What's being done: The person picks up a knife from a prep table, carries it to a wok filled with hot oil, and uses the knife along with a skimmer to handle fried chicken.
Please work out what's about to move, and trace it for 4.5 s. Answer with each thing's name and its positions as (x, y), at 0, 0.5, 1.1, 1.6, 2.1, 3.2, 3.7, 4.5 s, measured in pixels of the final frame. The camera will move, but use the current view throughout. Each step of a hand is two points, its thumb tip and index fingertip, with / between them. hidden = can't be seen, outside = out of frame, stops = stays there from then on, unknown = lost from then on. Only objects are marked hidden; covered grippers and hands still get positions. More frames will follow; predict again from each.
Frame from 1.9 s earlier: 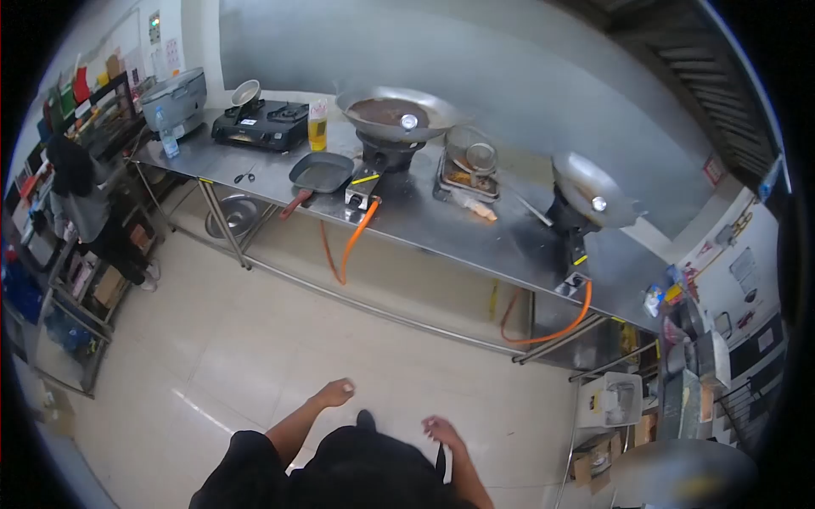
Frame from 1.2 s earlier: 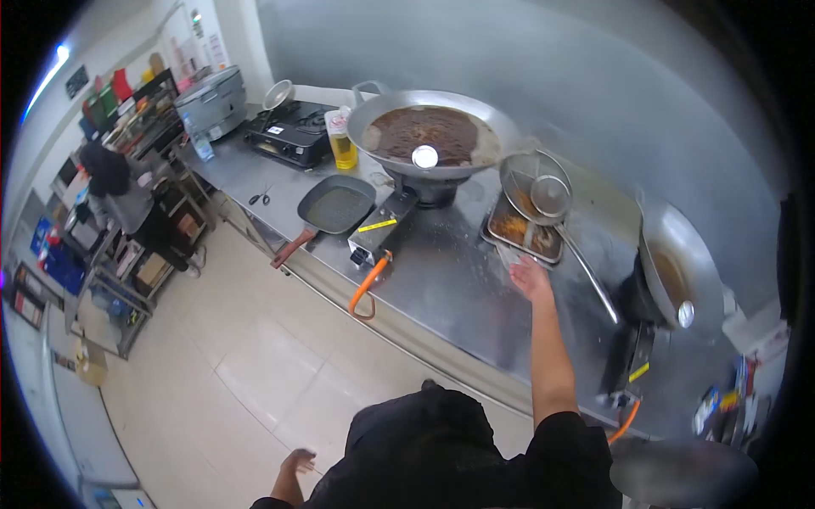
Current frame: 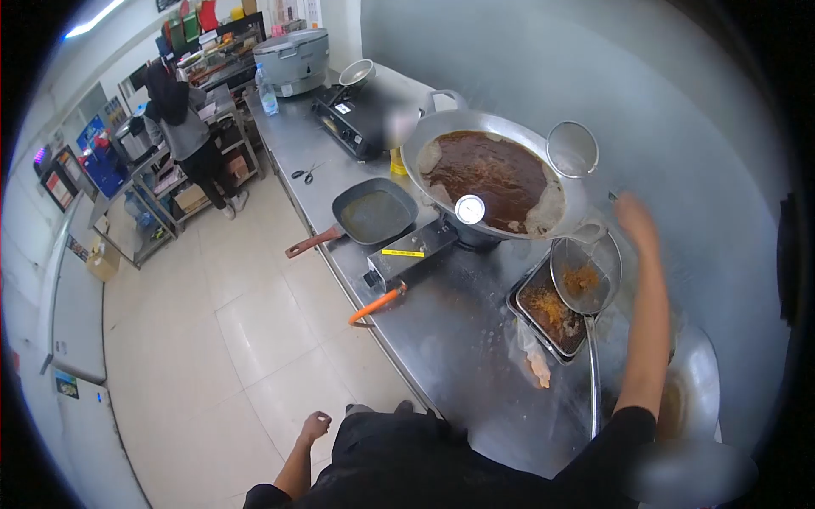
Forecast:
small wire mesh skimmer: (574, 151) (527, 172) (459, 171) (458, 173) (465, 174) (527, 165) (448, 152) (524, 142)
fried chicken piece: hidden hidden (447, 166) (445, 180) (442, 189) hidden hidden hidden
left hand: (330, 419)/(327, 421) (315, 465)/(315, 466) (301, 431)/(298, 432) (297, 432)/(297, 429) (302, 404)/(304, 400) (291, 325)/(294, 330) (301, 325)/(302, 328) (308, 332)/(309, 334)
right hand: (619, 204)/(622, 204) (547, 202)/(547, 202) (508, 199)/(519, 206) (529, 216)/(538, 225) (529, 206)/(539, 216) (541, 183)/(549, 187) (474, 162)/(483, 171) (563, 184)/(568, 198)

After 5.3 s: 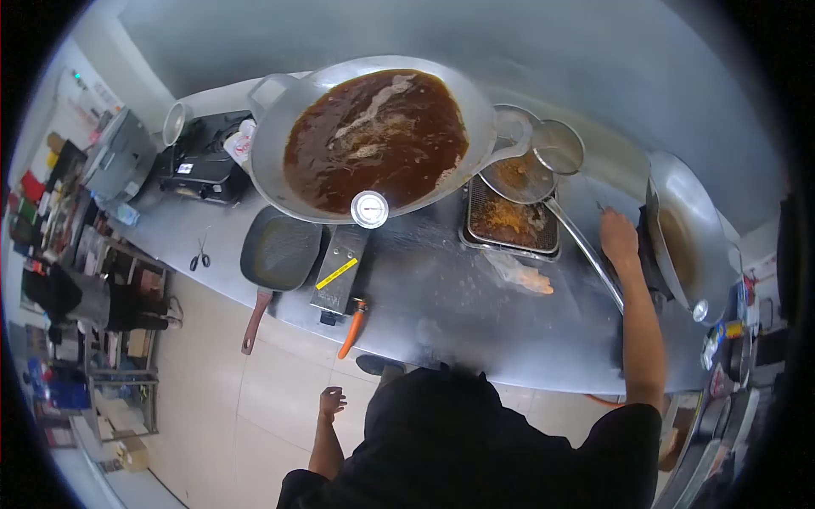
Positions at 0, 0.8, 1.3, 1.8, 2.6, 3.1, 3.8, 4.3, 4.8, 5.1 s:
small wire mesh skimmer: (559, 149) (537, 156) hidden hidden hidden hidden hidden hidden hidden hidden
left hand: (340, 391)/(340, 389) (363, 457)/(362, 454) (352, 487)/(356, 486) (304, 507)/(307, 505) (232, 485)/(236, 485) (202, 498)/(205, 498) (164, 474)/(167, 475) (138, 449)/(140, 449) (117, 434)/(118, 434) (112, 426)/(114, 426)
right hand: (609, 223)/(608, 218) (562, 210)/(562, 210) (386, 371)/(385, 357) (311, 423)/(312, 418) (180, 420)/(183, 417) (177, 413)/(182, 411) (138, 393)/(140, 391) (136, 401)/(139, 400) (121, 397)/(124, 396) (126, 381)/(128, 381)

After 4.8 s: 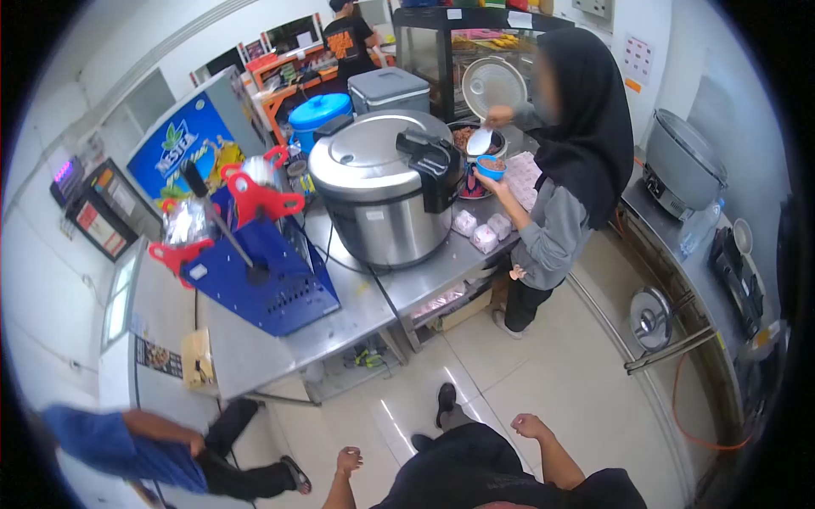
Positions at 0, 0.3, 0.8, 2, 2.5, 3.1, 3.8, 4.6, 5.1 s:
left hand: (359, 451)/(359, 450) (351, 427)/(351, 427) (339, 384)/(340, 386) (332, 365)/(341, 358) (335, 362)/(345, 353) (340, 368)/(351, 354) (380, 375)/(389, 357) (372, 380)/(381, 351) (377, 382)/(383, 356)
right hand: (513, 425)/(515, 425) (505, 393)/(506, 394) (477, 342)/(476, 343) (430, 375)/(423, 352) (428, 391)/(426, 380) (440, 401)/(434, 383) (475, 374)/(461, 347) (476, 366)/(461, 346) (474, 382)/(459, 359)

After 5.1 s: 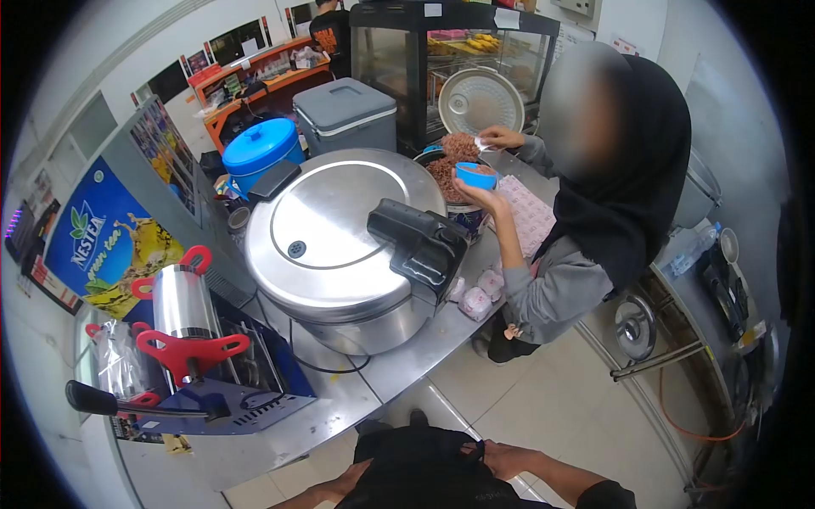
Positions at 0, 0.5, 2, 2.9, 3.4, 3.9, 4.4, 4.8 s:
left hand: (379, 487)/(378, 455) (378, 491)/(375, 458) (379, 483)/(377, 457) (376, 491)/(376, 458) (373, 485)/(375, 458) (375, 478)/(377, 458) (374, 496)/(377, 464) (372, 502)/(373, 468)

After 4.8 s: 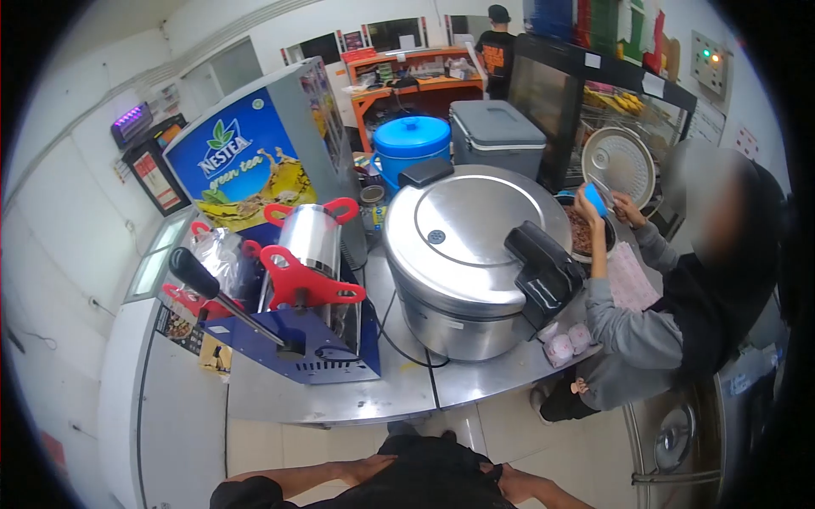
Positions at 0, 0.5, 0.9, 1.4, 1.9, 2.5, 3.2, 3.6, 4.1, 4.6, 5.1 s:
left hand: (376, 490)/(397, 460) (371, 495)/(393, 468) (376, 494)/(392, 476) outside outside outside unknown
right hand: (494, 501)/(475, 475) (500, 496)/(490, 484) outside/(476, 475) outside outside unknown

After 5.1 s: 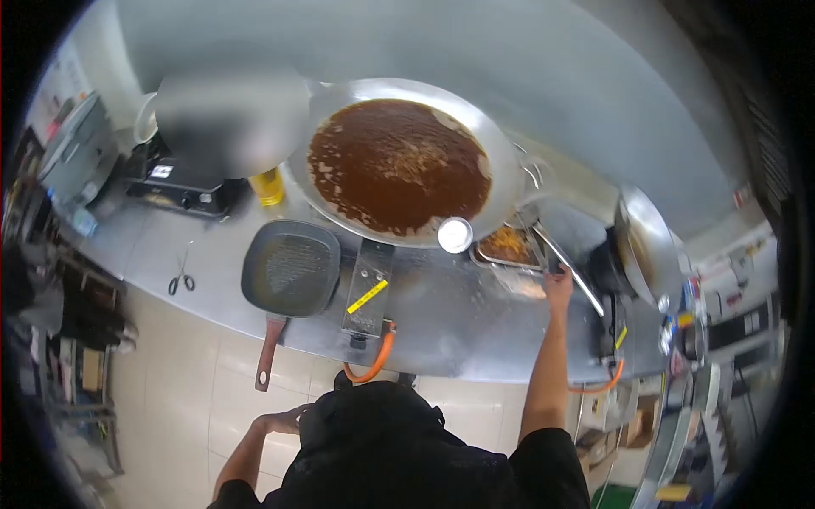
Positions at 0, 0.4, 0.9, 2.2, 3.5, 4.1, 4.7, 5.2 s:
small wire mesh skimmer: (530, 178) (527, 185) (565, 96) (391, 175) (401, 194) (397, 195) (396, 195) (406, 199)
fried chicken piece: hidden hidden hidden (380, 173) (395, 218) (394, 217) (395, 219) (401, 217)
left hand: (311, 438)/(313, 407) (346, 442)/(343, 409) (350, 444)/(345, 413) (337, 427)/(334, 421) (333, 428)/(330, 417) stops
right hand: (546, 276)/(560, 266) (532, 249)/(538, 240) (580, 175)/(582, 174) (477, 197)/(491, 200) (529, 239)/(537, 244) (524, 230)/(532, 235) stops

